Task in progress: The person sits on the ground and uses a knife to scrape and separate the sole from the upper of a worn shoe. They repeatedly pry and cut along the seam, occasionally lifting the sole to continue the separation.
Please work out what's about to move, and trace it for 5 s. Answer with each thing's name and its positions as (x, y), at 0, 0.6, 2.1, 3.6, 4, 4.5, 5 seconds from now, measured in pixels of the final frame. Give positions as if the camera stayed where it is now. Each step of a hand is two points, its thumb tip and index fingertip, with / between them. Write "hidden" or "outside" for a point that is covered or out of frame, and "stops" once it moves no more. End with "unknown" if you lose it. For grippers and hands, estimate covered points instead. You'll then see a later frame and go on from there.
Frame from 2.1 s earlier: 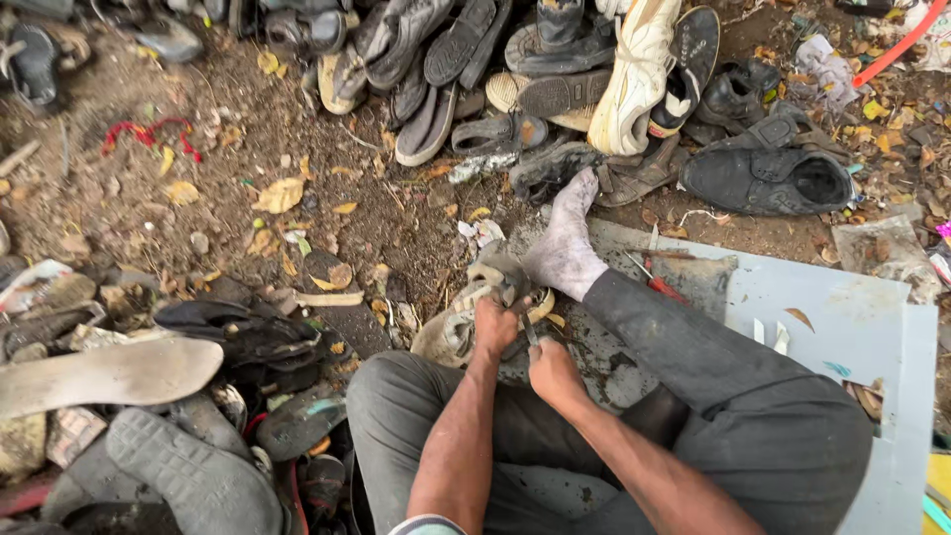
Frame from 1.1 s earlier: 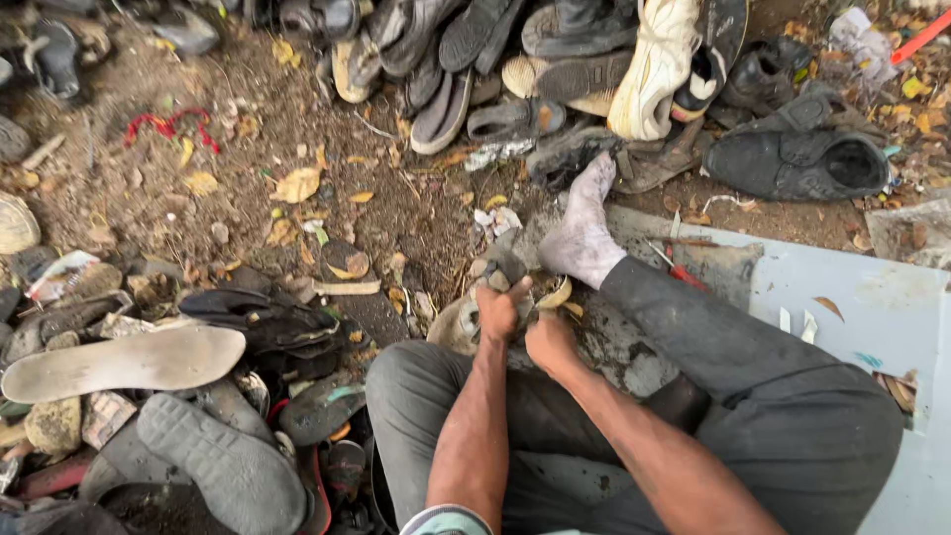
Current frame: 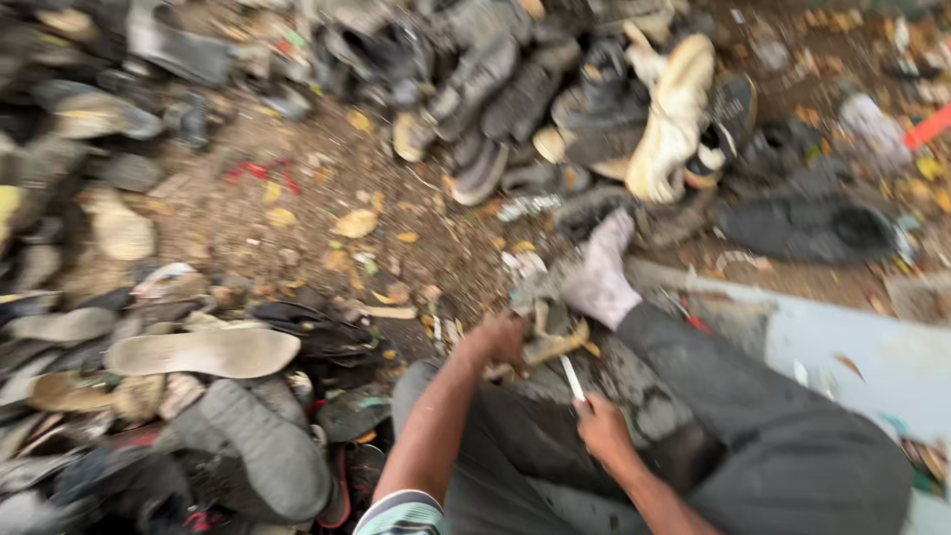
worn beige shoe: (532, 330) (501, 316) (527, 329) (529, 341) (531, 337) (533, 337) (543, 329)
red-handled knife: (576, 389) (574, 367) (571, 368) (564, 405) (553, 414) (530, 463) (568, 407)
left hand: (527, 371)/(523, 337) (538, 322)/(537, 306) (560, 314)/(546, 318) (552, 304)/(553, 304) (542, 295)/(549, 294) (514, 282)/(524, 277) (558, 334)/(516, 327)
right hand: (576, 401)/(574, 410) (574, 380)/(568, 386) (574, 372)/(577, 373) (568, 408)/(569, 410) (556, 415)/(559, 414) (542, 457)/(545, 460) (570, 417)/(572, 415)

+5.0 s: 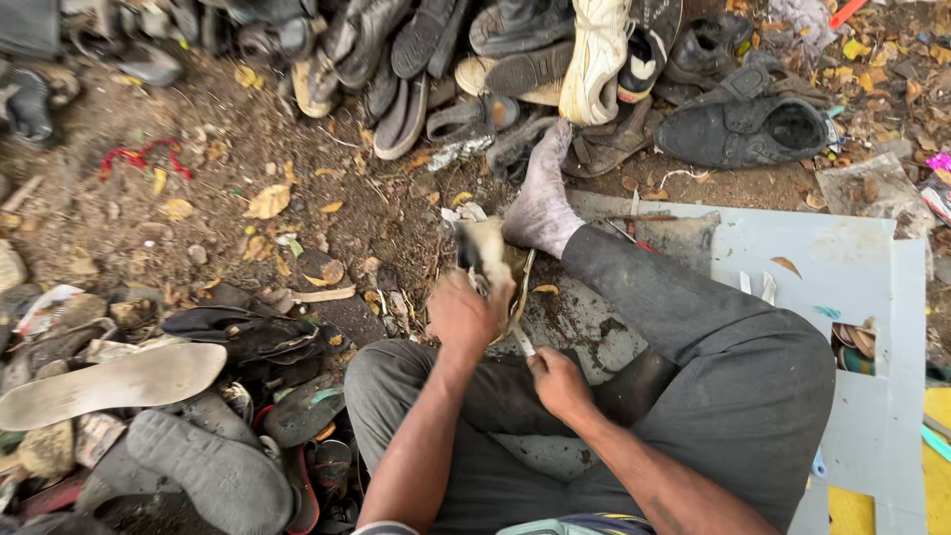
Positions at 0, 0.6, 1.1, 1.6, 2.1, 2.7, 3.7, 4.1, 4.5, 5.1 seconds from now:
worn beige shoe: (489, 278) (510, 274) (517, 273) (512, 270) (516, 272) (523, 271) (522, 268) (528, 263) (529, 277) (505, 273)
red-handled knife: (528, 349) (575, 339) (580, 333) (558, 307) (559, 322) (566, 350) (550, 336) (553, 333) (541, 355) (537, 318)
left hand: (505, 279)/(462, 280) (515, 323)/(496, 326) (550, 310)/(538, 314) (544, 308)/(534, 308) (546, 309)/(541, 301) (553, 311)/(553, 317) (551, 303)/(555, 302) (541, 297)/(544, 291) (540, 308)/(550, 299) (456, 303)/(440, 298)
right hand: (530, 358)/(533, 356) (577, 351)/(579, 345) (586, 338)/(587, 331) (562, 321)/(564, 324) (562, 345)/(564, 340) (568, 361)/(571, 364) (550, 356)/(551, 360) (551, 347)/(556, 341) (544, 356)/(551, 333) (532, 340)/(533, 345)

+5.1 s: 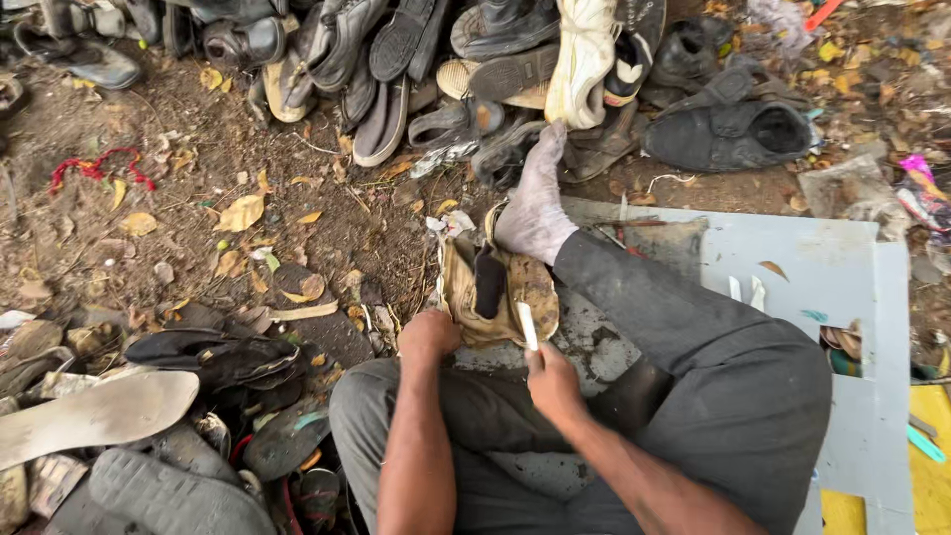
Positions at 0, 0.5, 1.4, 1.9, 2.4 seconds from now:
worn beige shoe: (495, 291) (491, 297) (489, 296) (485, 305) (480, 308)
red-handled knife: (530, 336) (561, 347) (258, 522) (519, 264) (467, 241)
left hand: (446, 324)/(429, 320) (486, 301)/(479, 276) (497, 302)/(477, 284) (487, 267)/(471, 259) (467, 269)/(473, 270)
right hand: (526, 360)/(528, 364) (545, 352)/(557, 344) (329, 522)/(322, 506) (534, 285)/(520, 260) (497, 270)/(483, 247)

